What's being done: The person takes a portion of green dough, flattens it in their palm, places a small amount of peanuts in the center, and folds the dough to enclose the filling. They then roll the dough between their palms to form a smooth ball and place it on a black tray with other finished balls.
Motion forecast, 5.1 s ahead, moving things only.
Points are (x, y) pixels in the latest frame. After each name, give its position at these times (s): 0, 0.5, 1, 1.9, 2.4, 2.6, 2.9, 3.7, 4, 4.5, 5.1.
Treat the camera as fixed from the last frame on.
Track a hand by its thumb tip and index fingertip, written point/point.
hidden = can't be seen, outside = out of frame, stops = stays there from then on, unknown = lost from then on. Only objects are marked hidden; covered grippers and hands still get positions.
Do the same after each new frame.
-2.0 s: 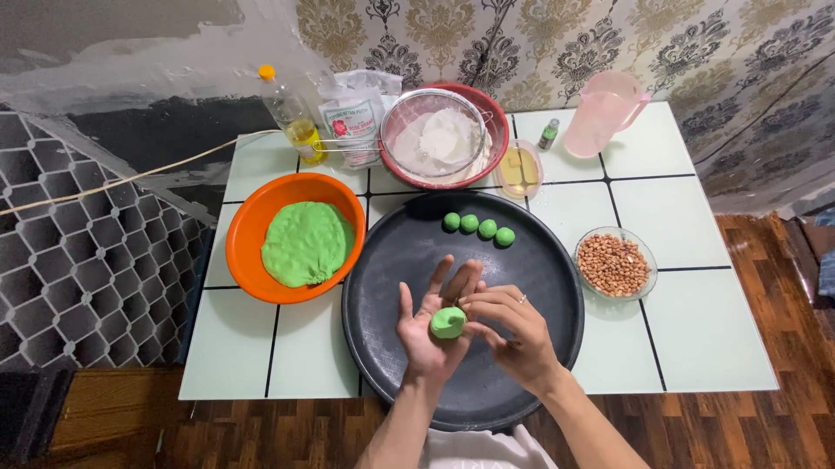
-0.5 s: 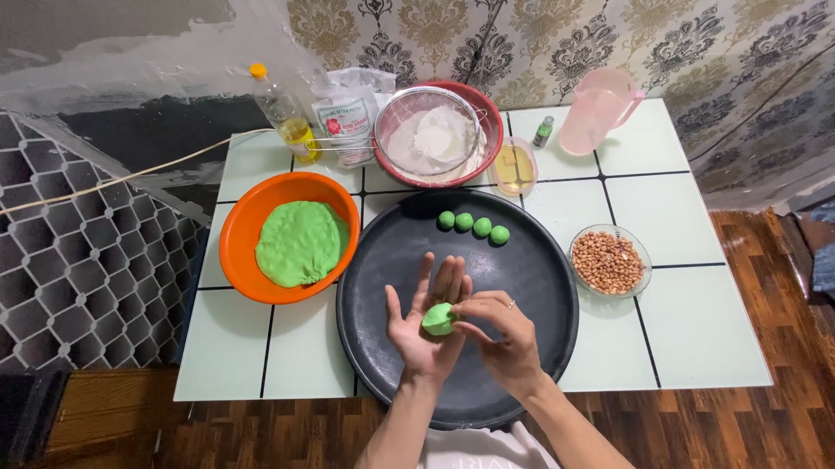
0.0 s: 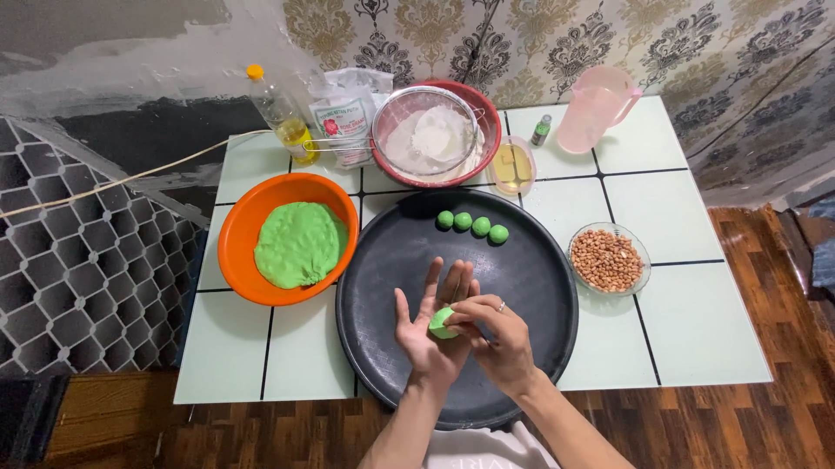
green dough ball: (444, 323) (439, 320) (433, 313) (470, 345) (465, 349) (476, 341) (458, 339) (457, 337) (442, 348) (440, 345) (438, 342)
left hand: (396, 288)/(439, 262) (390, 288)/(428, 259) (381, 289)/(416, 254) (444, 361)/(439, 258) (410, 370)/(421, 254) (438, 364)/(450, 262) (405, 311)/(428, 238) (389, 332)/(438, 261) (424, 331)/(442, 276) (394, 326)/(432, 279) (367, 332)/(419, 263)
right hand: (454, 321)/(452, 315) (459, 319)/(462, 295) (455, 348)/(446, 326) (527, 326)/(500, 257) (509, 347)/(496, 275) (534, 318)/(522, 253) (476, 352)/(479, 287) (465, 313)/(475, 246) (448, 339)/(451, 267) (439, 336)/(446, 265) (442, 341)/(453, 270)

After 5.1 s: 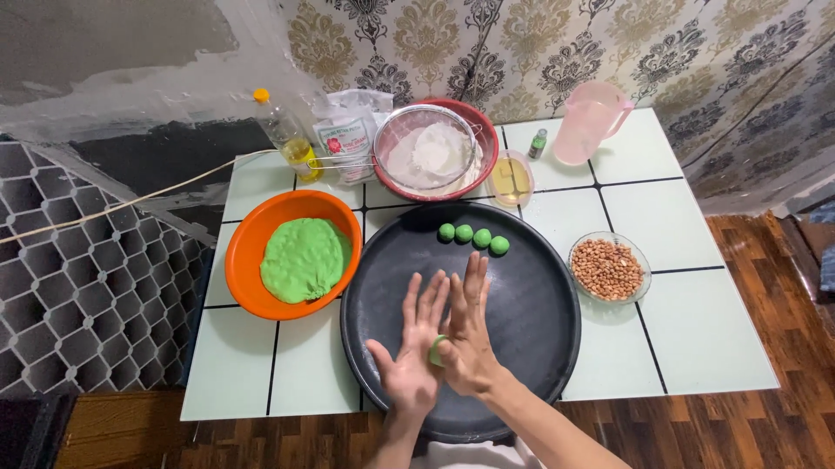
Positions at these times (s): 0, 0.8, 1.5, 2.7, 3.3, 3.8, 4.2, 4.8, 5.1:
green dough ball: (438, 350) (446, 354) (430, 371) (470, 349) (455, 350) (457, 352) (469, 348) (444, 356) (453, 345)
left hand: (369, 342)/(419, 275) (385, 347)/(442, 286) (377, 346)/(395, 272) (437, 368)/(460, 284) (396, 361)/(426, 265) (389, 366)/(420, 265) (388, 368)/(437, 272) (369, 333)/(416, 259) (439, 323)/(458, 281)
right hand: (442, 349)/(452, 280) (461, 333)/(469, 269) (441, 421)/(438, 340) (496, 328)/(501, 260) (481, 351)/(486, 279) (489, 358)/(489, 286) (513, 333)/(501, 256) (453, 376)/(454, 295) (463, 334)/(468, 268)

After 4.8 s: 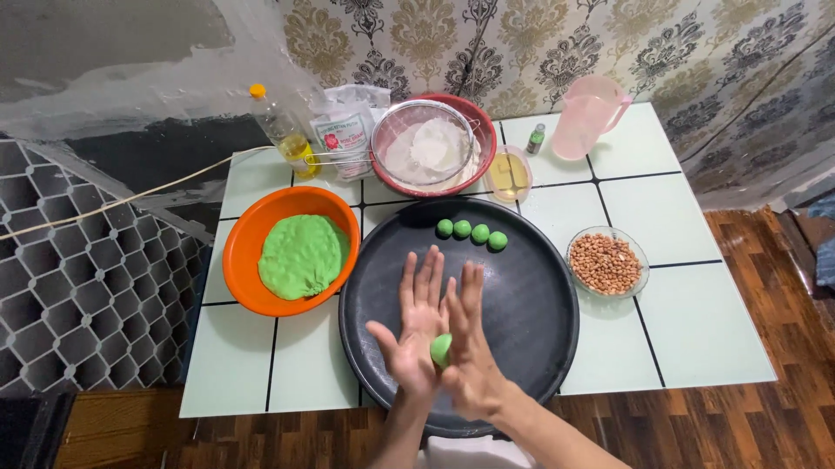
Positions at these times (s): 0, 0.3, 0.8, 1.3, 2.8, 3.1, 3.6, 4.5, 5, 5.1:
green dough ball: (441, 349) (450, 339) (447, 344) hidden (455, 331) hidden hidden (439, 330) (450, 327) (455, 318)
left hand: (367, 326)/(413, 253) (436, 317)/(456, 275) (428, 298)/(439, 264) (412, 333)/(454, 274) (381, 297)/(443, 261) (425, 303)/(479, 267) (401, 299)/(457, 263) (407, 303)/(460, 264) (414, 296)/(466, 257) (383, 293)/(438, 247)
right hand: (450, 368)/(451, 288) (460, 326)/(465, 260) (538, 321)/(521, 259) (461, 336)/(453, 261) (430, 335)/(437, 271) (408, 368)/(406, 295) (420, 323)/(430, 262) (412, 313)/(444, 257) (446, 334)/(464, 273) (450, 316)/(470, 259)

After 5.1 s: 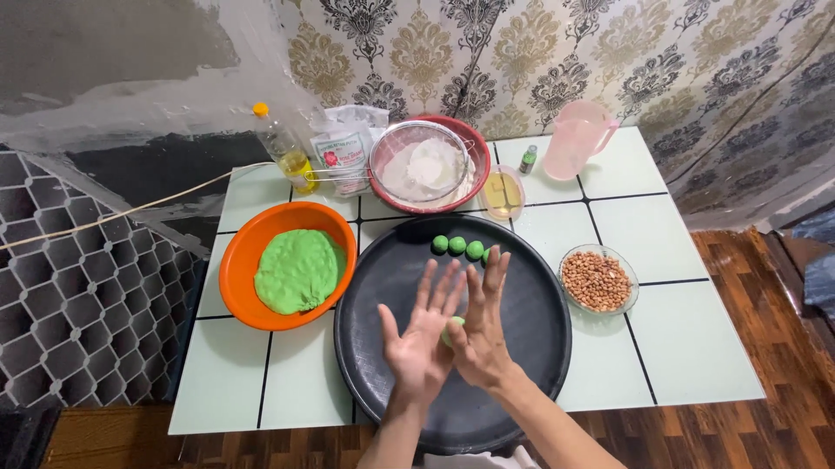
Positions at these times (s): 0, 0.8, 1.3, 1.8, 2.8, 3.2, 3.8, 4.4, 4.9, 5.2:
left hand: (382, 305)/(436, 261) (394, 310)/(449, 271) (370, 307)/(436, 271) (368, 305)/(425, 266) (419, 311)/(449, 280) (403, 305)/(452, 273) (403, 293)/(452, 262) (388, 303)/(437, 263) (382, 293)/(432, 251) (400, 299)/(456, 263)
right hand: (448, 327)/(467, 271) (412, 323)/(424, 267) (415, 333)/(427, 273) (418, 335)/(430, 278) (423, 318)/(437, 265) (411, 323)/(422, 272) (449, 311)/(464, 262) (435, 345)/(449, 290) (435, 341)/(442, 287) (478, 322)/(476, 259)

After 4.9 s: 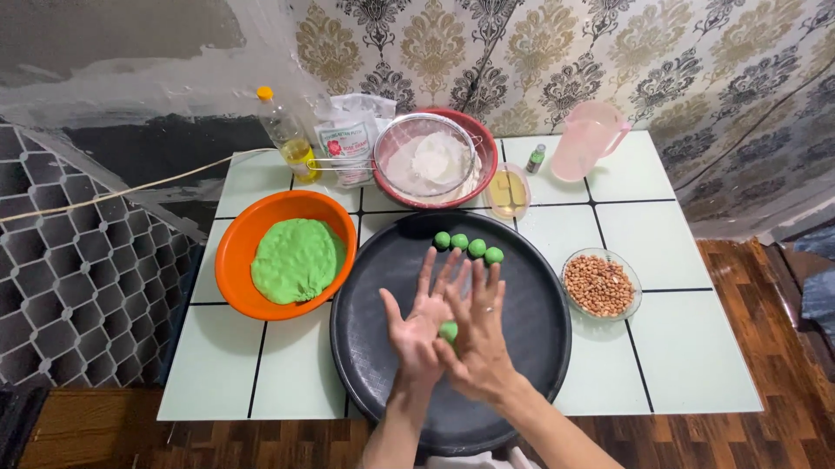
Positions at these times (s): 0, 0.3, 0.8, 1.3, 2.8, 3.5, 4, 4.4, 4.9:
green dough ball: (447, 331) (454, 335) (440, 344) (418, 329) hidden hidden hidden hidden hidden
left hand: (383, 291)/(436, 249) (402, 297)/(460, 263) (400, 303)/(462, 274) (397, 285)/(424, 264) (404, 296)/(445, 265) (390, 305)/(450, 263) (382, 307)/(445, 268) (371, 300)/(432, 261) (399, 299)/(450, 268)
right hand: (436, 343)/(446, 288) (483, 326)/(484, 261) (482, 338)/(479, 269) (463, 329)/(451, 301) (425, 321)/(423, 272) (383, 391)/(384, 311) (383, 366)/(388, 291) (375, 380)/(378, 308) (401, 358)/(400, 294)

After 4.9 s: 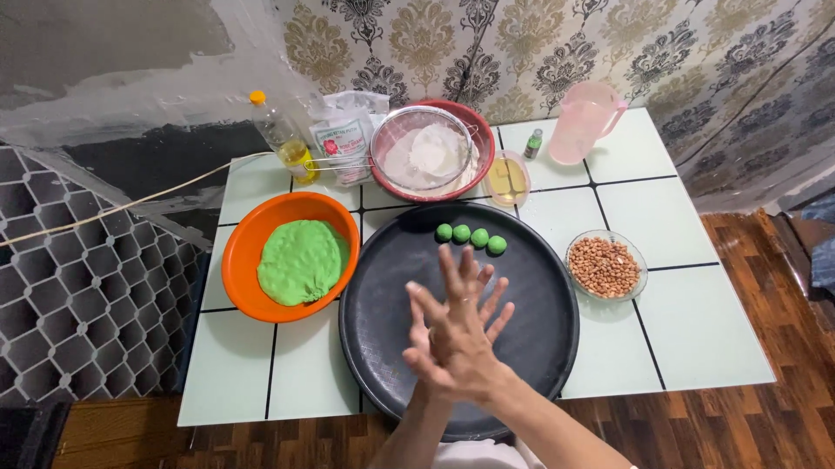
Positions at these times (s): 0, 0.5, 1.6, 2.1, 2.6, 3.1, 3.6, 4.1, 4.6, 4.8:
green dough ball: hidden (425, 333) (443, 339) (439, 329) (434, 326) (428, 338) (433, 336) stops
left hand: (405, 293)/(454, 259) (380, 288)/(430, 255) (375, 306)/(423, 260) (364, 300)/(423, 260) (356, 297)/(412, 250) (370, 311)/(405, 239) (377, 336)/(385, 238) (380, 311)/(406, 255) (363, 294)/(416, 247) (385, 293)/(433, 248)
right hand: (411, 351)/(406, 288) (438, 359)/(432, 319) (451, 315)/(438, 258) (419, 339)/(413, 273) (399, 365)/(396, 296) (435, 355)/(432, 284) (474, 356)/(467, 286) (462, 337)/(444, 271) (468, 308)/(455, 241) (442, 335)/(428, 268)

